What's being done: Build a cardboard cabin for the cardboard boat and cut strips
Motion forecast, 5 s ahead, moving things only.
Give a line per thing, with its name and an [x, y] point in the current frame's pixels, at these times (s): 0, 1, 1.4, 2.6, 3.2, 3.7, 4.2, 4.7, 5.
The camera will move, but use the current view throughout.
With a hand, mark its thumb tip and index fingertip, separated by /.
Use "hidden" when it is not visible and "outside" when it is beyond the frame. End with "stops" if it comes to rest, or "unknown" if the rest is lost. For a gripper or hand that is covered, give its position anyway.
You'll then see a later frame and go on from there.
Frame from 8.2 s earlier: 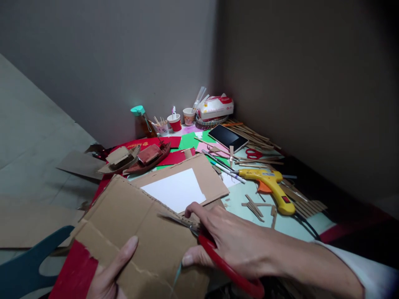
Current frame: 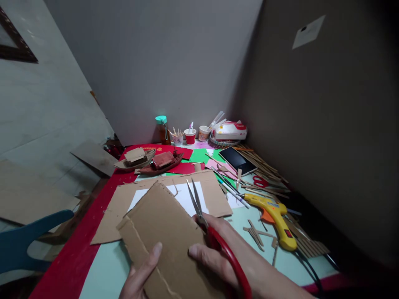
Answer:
brown cardboard sheet: [167, 245] [149, 264] [143, 257] [137, 271] [149, 277] [155, 264] [145, 267] [141, 268] [138, 269]
large red-handled scissors: [211, 234] [199, 250] [192, 245] [183, 245] [183, 240] [214, 222] [192, 252] [192, 257] [189, 256]
left hand: [160, 244]/[157, 231] [147, 228]/[161, 219] [148, 225]/[158, 213] [154, 235]/[166, 225] [164, 238]/[169, 233] [141, 216]/[152, 211] [145, 223]/[161, 219] [147, 225]/[161, 220] [144, 226]/[157, 221]
right hand: [188, 247]/[190, 234] outside/[182, 257] [169, 269]/[177, 260] [154, 275]/[178, 263] [151, 250]/[180, 250] [199, 241]/[205, 228] [178, 277]/[178, 264] [183, 274]/[185, 270] [178, 268]/[189, 278]

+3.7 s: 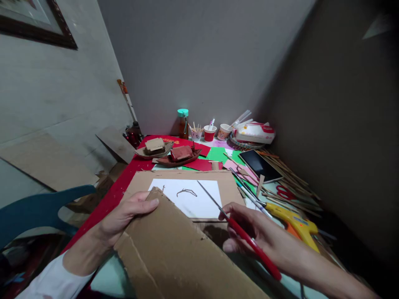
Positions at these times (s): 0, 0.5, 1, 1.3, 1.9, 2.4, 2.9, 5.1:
brown cardboard sheet: [173, 253] [166, 255] [162, 254] [159, 255] [160, 253] [157, 257] [158, 264] [209, 236]
large red-handled scissors: [236, 226] [215, 252] [211, 256] [208, 254] [203, 248] [198, 246] [196, 241] [298, 166]
left hand: [163, 204]/[172, 202] [169, 213]/[181, 212] [170, 214]/[181, 212] [167, 215]/[177, 212] [171, 220]/[181, 219] [172, 221]/[183, 218] [179, 225]/[191, 222] [186, 197]/[185, 196]
right hand: [220, 242]/[224, 229] [203, 275]/[198, 260] [203, 271]/[202, 267] [199, 264]/[207, 276] [182, 272]/[187, 262] [175, 262]/[180, 256] [173, 254]/[189, 261] [270, 166]/[265, 164]

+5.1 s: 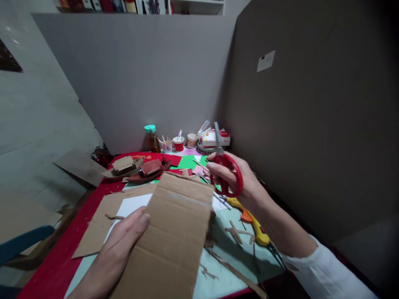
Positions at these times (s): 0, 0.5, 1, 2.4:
brown cardboard sheet: [171, 239] [135, 217] [140, 204] [139, 213]
large red-handled scissors: [223, 164] [212, 218] [203, 220] [200, 242]
left hand: [146, 208]/[149, 208] [105, 195]/[114, 195] unknown
right hand: [203, 168]/[207, 166] [199, 233]/[196, 224] [179, 223]/[187, 217] [176, 282]/[178, 232]

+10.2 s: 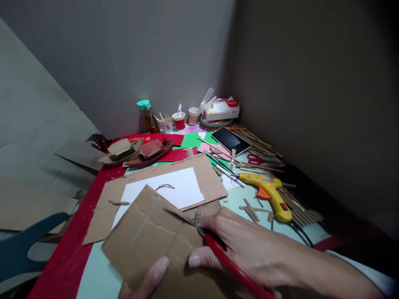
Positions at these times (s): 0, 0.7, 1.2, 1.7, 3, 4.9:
brown cardboard sheet: hidden hidden [161, 254] [165, 267] [163, 278] [170, 283]
large red-handled scissors: [211, 241] [203, 235] [211, 236] [211, 255] [203, 254] [185, 223]
right hand: [184, 262]/[204, 249] [178, 242]/[203, 250] [189, 256]/[211, 247] outside/[195, 252] [184, 269]/[206, 276] [161, 243]/[180, 231]

